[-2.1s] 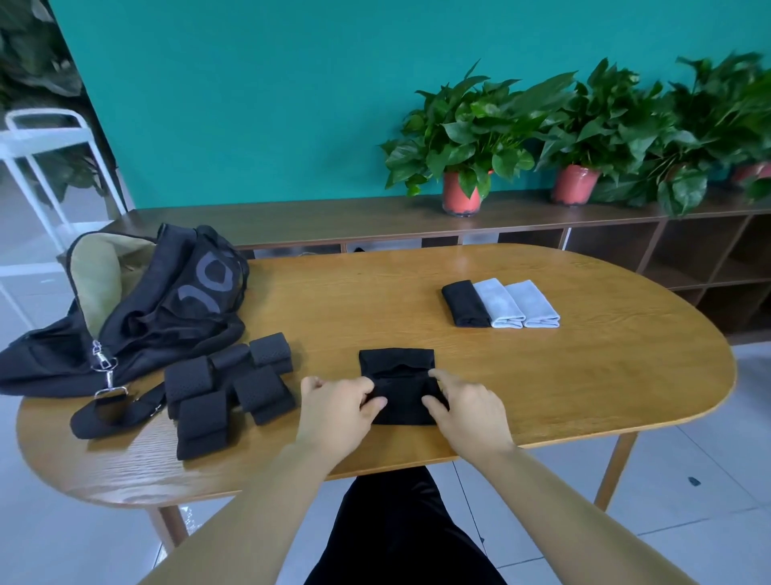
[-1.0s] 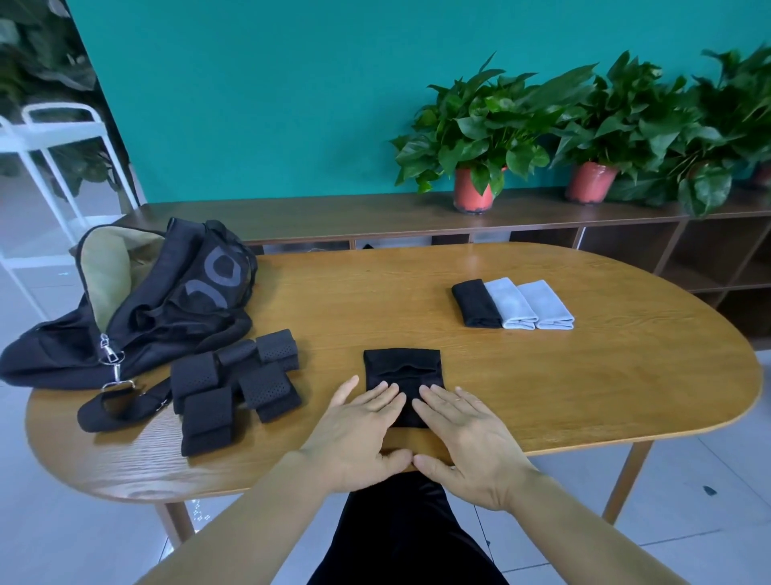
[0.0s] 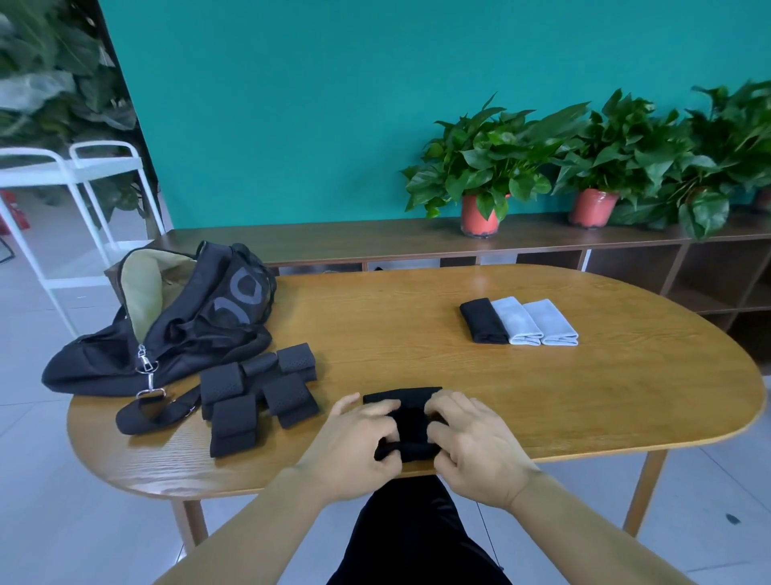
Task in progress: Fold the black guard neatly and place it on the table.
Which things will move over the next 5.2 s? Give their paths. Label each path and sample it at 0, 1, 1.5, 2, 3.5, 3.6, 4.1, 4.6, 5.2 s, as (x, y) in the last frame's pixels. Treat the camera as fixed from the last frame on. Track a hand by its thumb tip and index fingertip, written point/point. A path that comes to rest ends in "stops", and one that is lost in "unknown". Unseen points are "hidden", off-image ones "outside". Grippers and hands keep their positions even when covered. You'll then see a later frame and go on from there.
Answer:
black fabric guard: (407, 422) (407, 404) (413, 398) (412, 380) (451, 314) stops
small folded black band: (234, 417) (234, 417) (234, 417) (234, 417) hidden hidden hidden hidden (243, 432)
pile of folded black bands: (281, 384) (281, 384) (281, 384) (281, 384) (281, 384) (281, 384) (281, 384) (281, 384) (275, 401)
left hand: (398, 446)/(396, 448) (375, 380)/(370, 394) (393, 421)/(405, 398) (378, 391)/(405, 358) (440, 317)/(448, 308) (446, 318)/(452, 308) (426, 314)/(434, 298) (355, 319)/(359, 297) (275, 403)/(259, 367)
right hand: (445, 450)/(441, 453) (428, 381)/(441, 366) (431, 402)/(424, 391) (435, 390)/(418, 367) (449, 346)/(451, 332) (451, 345)/(454, 333) (457, 341)/(457, 327) (432, 374)/(435, 354) (268, 379)/(272, 362)

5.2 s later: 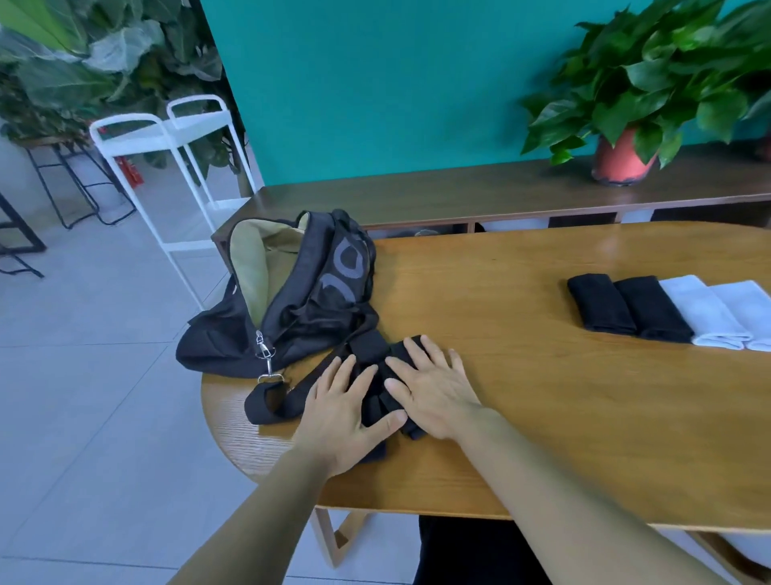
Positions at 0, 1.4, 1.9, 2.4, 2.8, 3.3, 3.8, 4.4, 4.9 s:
small folded black band: (371, 440) (588, 464) (703, 476) (710, 469) (715, 465) (718, 441) (744, 417) (762, 420) (758, 416)
pile of folded black bands: (388, 388) (597, 407) (707, 424) (751, 443) (761, 444) (758, 420) outside outside outside
folded white guard: (704, 310) (704, 310) (704, 310) (704, 310) (699, 302) (685, 287) stops
folded white guard: (749, 312) (749, 312) (749, 312) (749, 312) (756, 309) (742, 292) stops
left hand: (403, 411)/(375, 359) (646, 442)/(599, 369) (770, 457)/(709, 379) outside/(715, 376) outside/(716, 373) outside/(715, 356) outside/(708, 341) outside/(735, 363) (587, 399)/(541, 336)
right hand: (389, 377)/(388, 353) (631, 400)/(604, 374) (746, 415)/(718, 401) (733, 351)/(728, 326) (689, 339)/(680, 330) (679, 322)/(672, 314) (734, 345)/(727, 318) (768, 382)/(751, 361) (619, 344)/(621, 330)

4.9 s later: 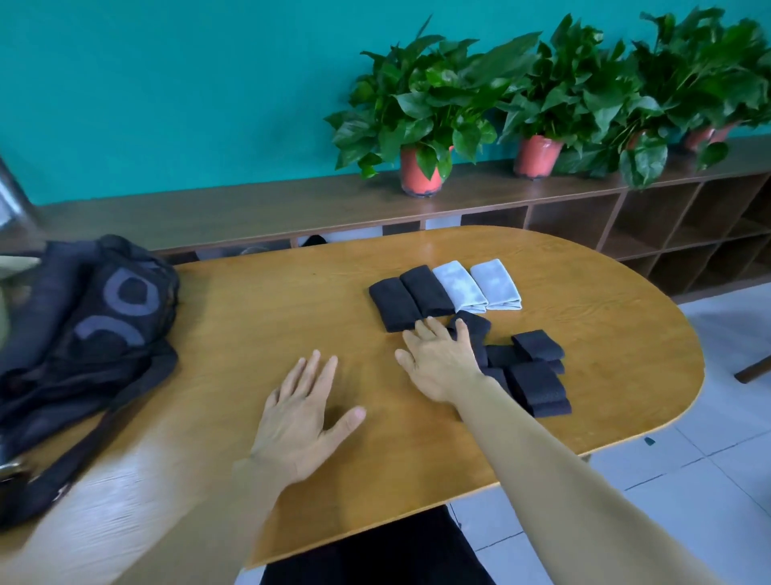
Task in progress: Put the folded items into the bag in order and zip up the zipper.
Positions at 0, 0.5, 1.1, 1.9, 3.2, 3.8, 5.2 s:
black duffel bag: (78, 338) (78, 338) (78, 338) (68, 345) (255, 359) (249, 360) (234, 354)
left hand: (364, 408)/(333, 351) (314, 419)/(293, 366) (63, 382)/(7, 331) outside/(6, 354) (217, 365)/(260, 361) (169, 399)/(197, 405) (211, 391)/(213, 401)
right hand: (400, 346)/(408, 331) (372, 347)/(388, 322) (169, 372)/(185, 332) (85, 367)/(78, 362) (272, 345)/(279, 316) (285, 351)/(315, 330) (263, 371)/(294, 372)

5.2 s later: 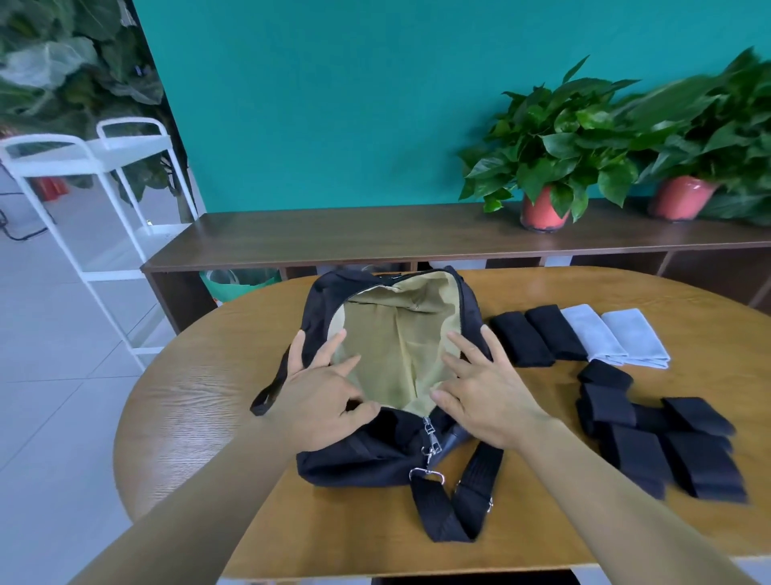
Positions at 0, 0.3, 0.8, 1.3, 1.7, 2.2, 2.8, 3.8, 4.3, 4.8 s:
black duffel bag: (388, 368) (396, 368) (407, 365) (407, 365) (405, 374) stops
small folded black band: (641, 454) (641, 454) (641, 454) (641, 454) (634, 474) (639, 480) (608, 397) (656, 440) (664, 464) (646, 407)
small folded black band: (608, 405) (608, 405) (608, 405) (608, 405) (608, 405) (608, 405) (608, 405) (580, 416) (547, 404) (547, 414)
left hand: (384, 401)/(366, 407) (396, 407)/(377, 402) (480, 415)/(464, 355) (464, 395)/(444, 346) (432, 416)/(410, 367) (420, 416)/(404, 365) (391, 377)/(386, 338) (589, 436)/(583, 381) (568, 424)/(574, 406) (536, 396)/(543, 361)
right hand: (433, 392)/(435, 394) (447, 376)/(453, 376) (504, 397)/(500, 375) (640, 491)/(634, 459) (648, 508)/(637, 485) (672, 518)/(651, 493) (612, 402)/(591, 393) (635, 442)/(614, 418) (638, 464)/(618, 437) (637, 424)/(622, 397)

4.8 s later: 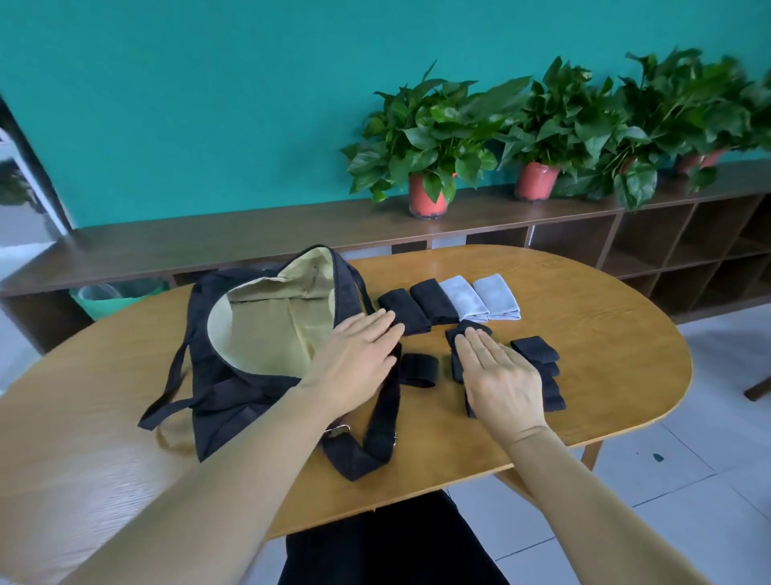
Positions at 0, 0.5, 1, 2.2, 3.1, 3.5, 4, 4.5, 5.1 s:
black duffel bag: (275, 344) (273, 356) (284, 361) (278, 363) (280, 350) (275, 352) (267, 357) (281, 354) (281, 352)
small folded black band: (467, 340) (294, 305) (251, 313) (253, 310) (259, 313) stops
small folded black band: (418, 370) (418, 370) (418, 370) (418, 370) (413, 369) (412, 375) (334, 292) (290, 301) (292, 307)
left hand: (392, 350)/(399, 320) (212, 367)/(234, 341) (216, 368)/(229, 368) (206, 384)/(241, 354) (266, 387)/(275, 376) (262, 383)/(276, 359) (233, 336)/(245, 313) (232, 341)/(231, 297) (239, 354)/(232, 291)
right hand: (475, 359)/(462, 339) (319, 326)/(302, 308) (283, 342)/(272, 331) (270, 338)/(253, 301) (421, 387)/(407, 350) (424, 388)/(405, 366) (355, 324)/(338, 298) (292, 310)/(290, 290) (299, 334)/(294, 300)

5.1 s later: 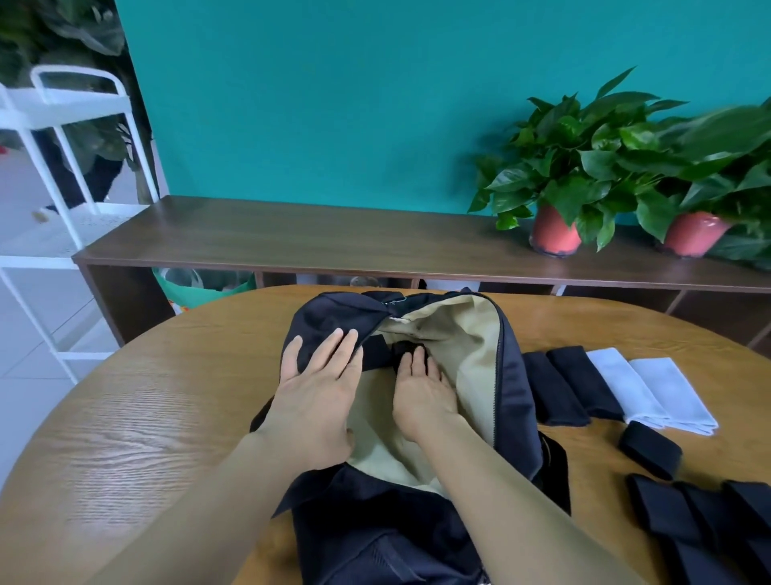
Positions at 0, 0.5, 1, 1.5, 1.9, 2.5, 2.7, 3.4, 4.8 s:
black duffel bag: (407, 428) (407, 427) (408, 430) (407, 438) (415, 448) (416, 450) (413, 451) (408, 442) (406, 443)
small folded black band: (705, 564) (705, 564) (705, 564) (705, 564) (705, 564) (618, 566) (619, 563) (389, 397) (369, 385)
left hand: (355, 420)/(359, 332) (353, 425)/(353, 337) (352, 424)/(359, 338) (421, 469)/(416, 418) (448, 500)/(438, 443) (436, 500)/(425, 442) (438, 504)/(426, 446) (361, 439)/(357, 404) (370, 446)/(348, 440)
right hand: (416, 393)/(412, 344) (405, 382)/(401, 343) (408, 383)/(399, 340) (479, 442)/(466, 385) (662, 559)/(680, 506) outside/(637, 538) outside/(633, 544) (410, 445)/(402, 384) (392, 389)/(382, 373)

